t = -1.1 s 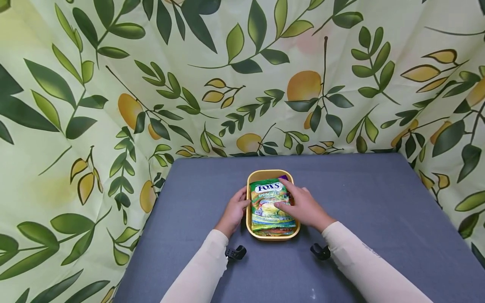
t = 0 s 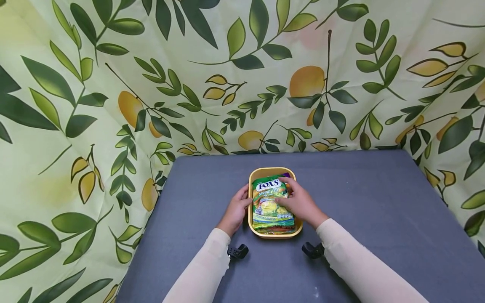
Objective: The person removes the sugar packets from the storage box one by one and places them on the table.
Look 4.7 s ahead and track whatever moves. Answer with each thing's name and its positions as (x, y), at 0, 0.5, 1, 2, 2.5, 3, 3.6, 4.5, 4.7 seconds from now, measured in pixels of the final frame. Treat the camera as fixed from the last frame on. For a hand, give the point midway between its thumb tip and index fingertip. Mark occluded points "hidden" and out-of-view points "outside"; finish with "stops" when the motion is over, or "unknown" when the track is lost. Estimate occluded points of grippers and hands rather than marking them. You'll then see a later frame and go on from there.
green Fox's candy packet: (272, 201) (273, 200) (274, 199) (294, 188) (309, 183) (322, 184) (325, 192) (324, 197) (324, 197)
right hand: (280, 189) (280, 188) (283, 186) (307, 175) (325, 170) (338, 171) (337, 179) (337, 186) (338, 185)

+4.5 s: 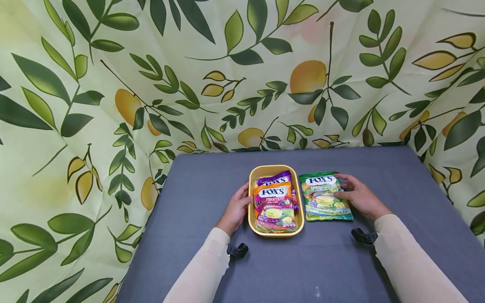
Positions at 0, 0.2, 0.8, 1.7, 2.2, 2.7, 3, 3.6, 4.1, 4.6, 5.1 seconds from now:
right hand: (339, 184) (340, 183) (352, 180) (339, 167) (316, 171) (297, 181) (289, 187) (280, 187) (281, 189) (276, 191) (277, 195)

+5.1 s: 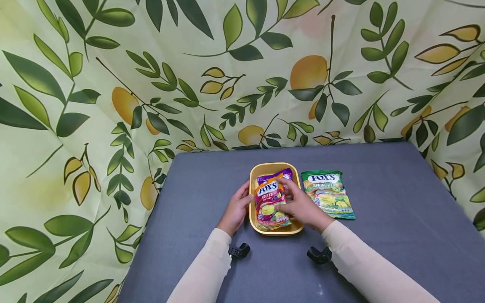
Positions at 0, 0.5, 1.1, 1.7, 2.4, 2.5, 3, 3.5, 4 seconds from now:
orange and pink Fox's Fruits candy packet: (272, 204) (272, 203) (272, 202) (274, 200) (278, 195) (278, 195) (282, 192) (289, 188) (295, 186)
right hand: (278, 193) (278, 193) (281, 192) (283, 191) (290, 185) (291, 184) (296, 182) (304, 178) (313, 175)

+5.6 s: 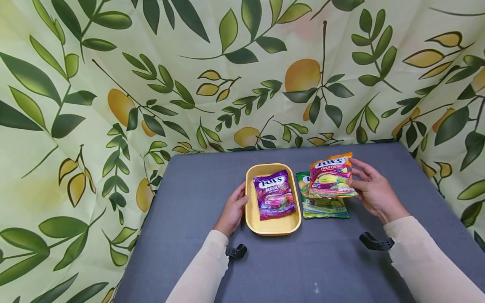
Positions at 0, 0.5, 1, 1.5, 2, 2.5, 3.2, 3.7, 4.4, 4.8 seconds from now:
orange and pink Fox's Fruits candy packet: (333, 176) (349, 181) (361, 182) (365, 186) (369, 190) stops
right hand: (352, 168) (369, 172) (382, 174) (387, 177) (389, 183) (392, 183) (404, 182) (396, 172) (359, 171) (345, 169)

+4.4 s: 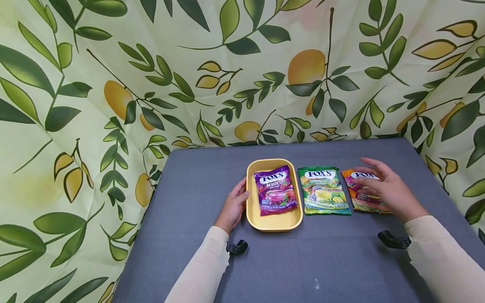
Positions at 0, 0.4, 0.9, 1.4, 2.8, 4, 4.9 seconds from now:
right hand: (363, 167) (349, 165) (329, 169) (312, 172) (277, 177) (275, 183) (276, 185)

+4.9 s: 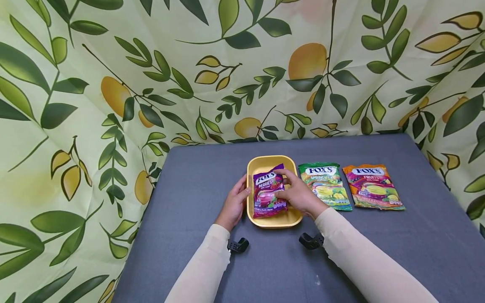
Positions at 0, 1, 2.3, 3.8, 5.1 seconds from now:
purple Fox's Berries candy packet: (270, 191) (271, 190) (283, 183) (311, 184) (338, 219)
right hand: (277, 182) (281, 179) (298, 173) (329, 174) (360, 208)

